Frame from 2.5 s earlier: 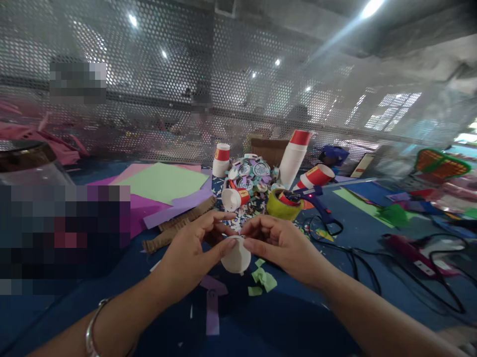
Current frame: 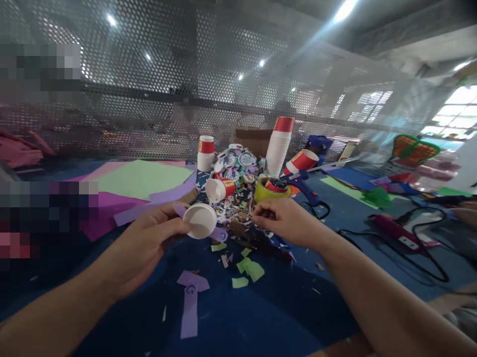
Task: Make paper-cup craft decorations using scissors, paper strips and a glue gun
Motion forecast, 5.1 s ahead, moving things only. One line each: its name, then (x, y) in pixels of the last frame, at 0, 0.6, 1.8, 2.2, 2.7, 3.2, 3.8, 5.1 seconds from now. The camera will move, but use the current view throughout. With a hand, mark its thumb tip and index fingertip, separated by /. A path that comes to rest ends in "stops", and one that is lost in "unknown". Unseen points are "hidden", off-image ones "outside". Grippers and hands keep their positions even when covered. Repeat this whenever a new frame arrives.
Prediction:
white paper-cup base with purple tabs: (200, 220) (196, 215) (208, 226) (208, 229) (207, 229) (206, 229) (204, 229) (203, 220)
dark blue glue gun: (300, 184) (300, 184) (269, 189) (264, 194) (264, 195) (263, 195) (262, 195) (273, 186)
left hand: (198, 221)/(198, 219) (197, 218)/(193, 215) (199, 230)/(199, 221) (204, 232)/(200, 224) (203, 231)/(201, 224) (207, 231)/(201, 225) (204, 231)/(199, 225) (205, 225)/(196, 221)
right hand: (252, 219)/(256, 225) (298, 181)/(306, 185) (270, 208)/(277, 208) (269, 214)/(270, 209) (270, 214)/(269, 214) (269, 215)/(269, 217) (272, 213)/(273, 216) (276, 208)/(277, 206)

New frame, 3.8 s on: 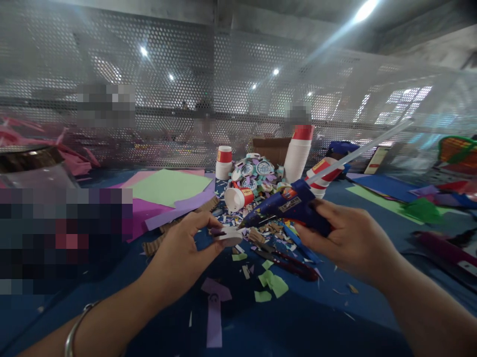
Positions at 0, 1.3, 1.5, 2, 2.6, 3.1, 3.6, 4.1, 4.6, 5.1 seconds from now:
white paper-cup base with purple tabs: (228, 236) (228, 227) (228, 227) (229, 227) (231, 226) (222, 223) (231, 232) (230, 226) (231, 226) (234, 237)
dark blue glue gun: (288, 205) (301, 196) (301, 197) (301, 197) (299, 195) (333, 175) (321, 196) (318, 202) stops
left hand: (228, 238)/(223, 232) (231, 232)/(222, 228) (231, 231)/(222, 230) (233, 231)/(222, 230) (232, 231)/(225, 226) (221, 226)/(219, 223) (232, 237)/(231, 233) (232, 232)/(231, 226) (233, 235)/(230, 227) (236, 242)/(230, 239)
right hand: (298, 224)/(298, 227) (303, 219)/(302, 216) (304, 218)/(302, 217) (305, 218)/(304, 219) (302, 215)/(301, 212) (327, 191)/(337, 196) (322, 187)/(326, 180) (269, 272)/(264, 272) (270, 272)/(261, 272) (272, 257)/(266, 255)

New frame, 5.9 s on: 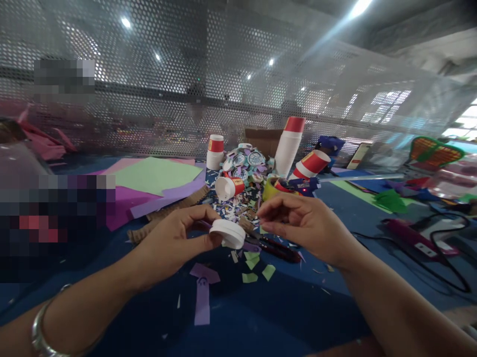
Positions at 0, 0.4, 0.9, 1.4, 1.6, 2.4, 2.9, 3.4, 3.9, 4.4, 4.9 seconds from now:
white paper-cup base with purple tabs: (227, 234) (229, 238) (230, 242) (232, 256) (233, 259) (218, 221) (221, 224) (220, 227) (230, 254) (234, 266) (234, 274)
small green paper piece: hidden (256, 226) (255, 238) (250, 253) (251, 256) (236, 208) (238, 211) (238, 218) hidden hidden hidden
small green paper piece: (268, 272) (268, 272) (268, 272) (268, 272) (268, 272) (268, 272) (267, 276) (262, 268) (254, 257) (249, 266) (247, 275)
left hand: (229, 235)/(224, 234) (227, 239)/(224, 237) (229, 242)/(225, 241) (223, 254)/(226, 251) (221, 257)/(226, 256) (218, 226)/(212, 221) (219, 227)/(216, 227) (220, 231)/(217, 227) (218, 255)/(228, 257) (219, 263)/(230, 269) (222, 273)/(229, 277)
right hand: (261, 227)/(259, 216) (260, 229)/(256, 222) (255, 241)/(252, 233) (250, 259)/(249, 245) (249, 265)/(247, 247) (263, 251)/(263, 251) (268, 276)/(268, 277) (269, 272)/(268, 274) (259, 255)/(265, 253) (254, 269)/(255, 265) (255, 273)/(250, 271)

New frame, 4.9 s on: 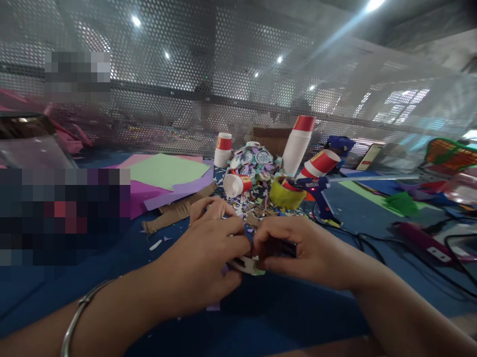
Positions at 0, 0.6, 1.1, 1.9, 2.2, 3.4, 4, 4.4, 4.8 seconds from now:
white paper-cup base with purple tabs: (244, 264) (244, 261) (247, 261) (249, 265) (250, 264) (252, 245) (247, 222) (245, 237) (255, 217)
small green paper piece: (258, 264) (255, 261) (258, 259) (260, 253) (261, 251) (250, 228) (233, 203) hidden hidden
left hand: (232, 262)/(239, 266) (233, 263)/(238, 268) (236, 261)/(245, 266) (243, 268)/(244, 270) (246, 266)/(247, 269) (251, 246)/(240, 243) (252, 227)/(242, 223) (238, 204)/(238, 204) (221, 196)/(223, 199)
right hand: (264, 263)/(260, 261) (258, 264)/(255, 253) (259, 253)/(258, 246) (256, 263)/(253, 247) (257, 260)/(253, 245) (262, 233)/(255, 218) (259, 224)/(258, 194) (258, 233)/(251, 206) (267, 210)/(260, 198)

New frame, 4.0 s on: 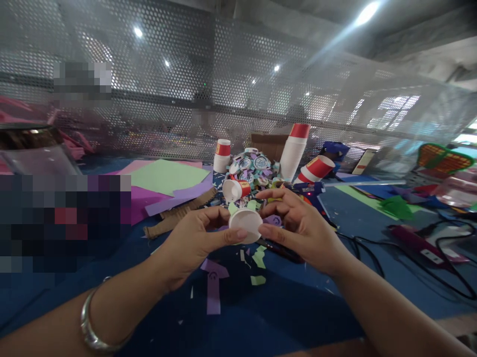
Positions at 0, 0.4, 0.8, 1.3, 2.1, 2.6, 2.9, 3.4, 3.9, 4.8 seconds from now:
white paper-cup base with purple tabs: (246, 226) (245, 241) (254, 222) (254, 223) (227, 264) (225, 264) stops
blue marker pen: hidden hidden hidden hidden hidden hidden hidden (288, 227) (280, 228) (256, 232)
left hand: (252, 231)/(242, 228) (238, 210)/(237, 209) (221, 201)/(223, 204) (228, 215)/(224, 207) (225, 242)/(227, 233) (228, 281)/(234, 266) (234, 288)/(226, 265) (231, 280)/(221, 258) (221, 223)/(227, 211) (222, 228)/(222, 214)
right hand: (258, 228)/(257, 200) (257, 237)/(250, 211) (265, 215)/(259, 203) (264, 216)/(258, 204) (239, 240)/(234, 224) (259, 214)/(256, 212) (267, 208)/(264, 208) (284, 212)/(286, 219) (291, 224)/(287, 219) (259, 235)/(256, 233)

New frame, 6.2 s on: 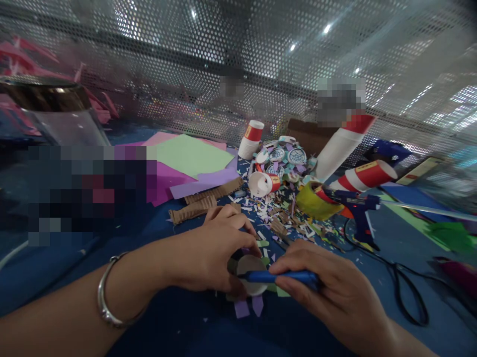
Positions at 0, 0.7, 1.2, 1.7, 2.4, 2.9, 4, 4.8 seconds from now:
blue marker pen: (279, 278) (280, 285) (287, 301) (268, 271) (289, 263) (296, 278) (301, 277) (296, 283)
left hand: (249, 298)/(260, 265) (252, 301)/(258, 264) (246, 308)/(252, 266) (245, 301)/(248, 268) (251, 295)/(258, 264) (253, 300)/(258, 267) stops
right hand: (279, 279)/(271, 276) (285, 290)/(271, 289) (292, 303)/(280, 312) (266, 258)/(268, 273) (283, 257)/(281, 266) (289, 266)/(290, 283) (292, 266)/(291, 281) (291, 267)/(290, 288)

